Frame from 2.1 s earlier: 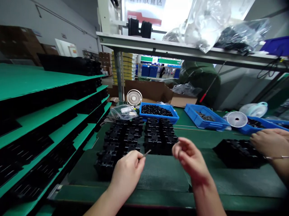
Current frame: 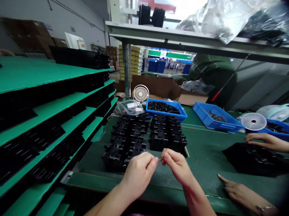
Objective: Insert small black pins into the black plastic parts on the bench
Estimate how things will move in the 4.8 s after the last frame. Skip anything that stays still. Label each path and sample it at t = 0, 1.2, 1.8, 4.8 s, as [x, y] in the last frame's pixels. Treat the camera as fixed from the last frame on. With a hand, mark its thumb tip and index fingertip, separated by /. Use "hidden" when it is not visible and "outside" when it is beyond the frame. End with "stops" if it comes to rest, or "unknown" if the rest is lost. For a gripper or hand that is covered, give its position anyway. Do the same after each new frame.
left hand: [158, 159]/[157, 168] [157, 160]/[157, 156] [144, 147]/[146, 161] unknown
right hand: [164, 154]/[164, 165] [167, 156]/[161, 157] [164, 159]/[160, 162] unknown

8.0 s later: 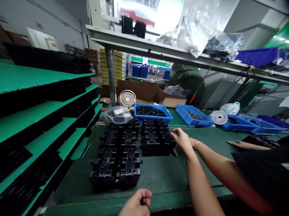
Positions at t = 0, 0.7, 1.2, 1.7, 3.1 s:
right hand: [172, 133]/[173, 132] [161, 145]/[158, 139] [137, 173]/[135, 173] [132, 160]/[131, 160] [134, 149]/[133, 149]

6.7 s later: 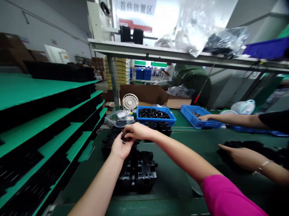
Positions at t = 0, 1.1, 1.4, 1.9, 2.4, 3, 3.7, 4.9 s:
handful of small black pins: [124, 137] [88, 184] [98, 182] hidden hidden hidden [96, 145] hidden
left hand: [124, 132]/[125, 130] [96, 169]/[101, 164] [109, 172]/[108, 177] [116, 169]/[114, 172] unknown
right hand: [126, 137]/[124, 135] [116, 166]/[115, 165] [126, 146]/[122, 142] [148, 135]/[147, 135] [154, 124]/[152, 123] [118, 119]/[115, 114] [151, 119]/[151, 116] [130, 133]/[132, 133]

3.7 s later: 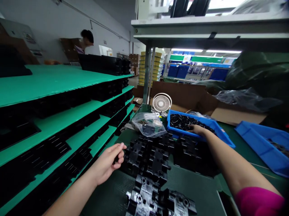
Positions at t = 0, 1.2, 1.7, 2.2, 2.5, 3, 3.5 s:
handful of small black pins: [117, 158] hidden hidden hidden hidden hidden [123, 144]
left hand: [124, 145]/[127, 149] [137, 136]/[137, 137] [135, 134]/[136, 135] [139, 138]/[138, 141] [141, 138]/[140, 141] [139, 136]/[136, 138] [128, 137]/[130, 139]
right hand: [189, 131]/[189, 128] [162, 153]/[164, 152] [188, 128]/[188, 126] [188, 128]/[187, 129] [188, 122]/[185, 122] [165, 157]/[165, 155] [161, 166]/[165, 162]

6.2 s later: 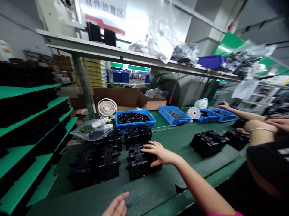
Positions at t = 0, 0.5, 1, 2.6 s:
black plastic housing: [137, 162] [137, 156] [137, 156] [137, 180]
black plastic housing: [153, 160] [154, 152] [154, 152] [159, 175]
right hand: [152, 169]/[142, 150] outside/[104, 211] outside/[112, 215] [140, 115]/[138, 113]

